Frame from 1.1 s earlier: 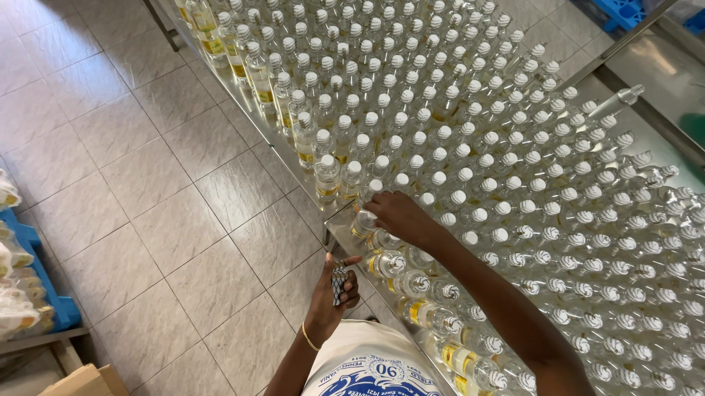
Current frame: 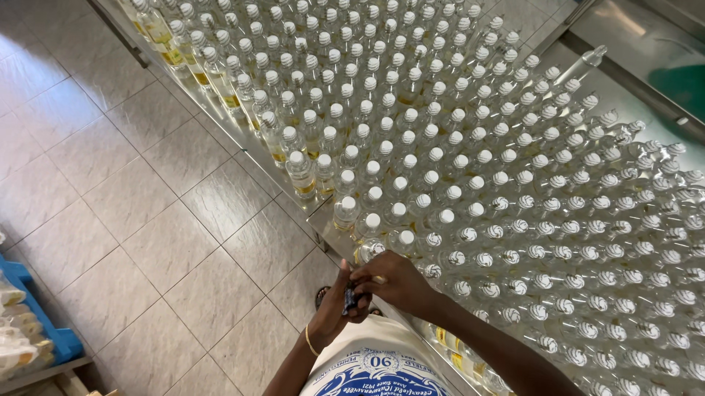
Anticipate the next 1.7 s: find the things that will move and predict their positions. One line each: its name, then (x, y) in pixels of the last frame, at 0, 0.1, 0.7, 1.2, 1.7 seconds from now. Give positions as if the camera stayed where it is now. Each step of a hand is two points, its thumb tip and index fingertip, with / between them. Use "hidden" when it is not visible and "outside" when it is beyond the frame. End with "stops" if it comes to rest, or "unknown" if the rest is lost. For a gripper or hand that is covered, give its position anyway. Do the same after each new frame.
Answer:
bundle of black-and-white patterned cap seals: (349, 298) (349, 299) (346, 287) (336, 287) (338, 283)
left hand: (346, 262)/(359, 296) (346, 264)/(358, 300) (334, 259)/(372, 270) (324, 260)/(362, 269) (327, 256)/(364, 267)
right hand: (354, 288)/(352, 281) (356, 292)/(351, 280) (372, 221)/(370, 214) (376, 222)/(367, 214) (374, 232)/(368, 211)

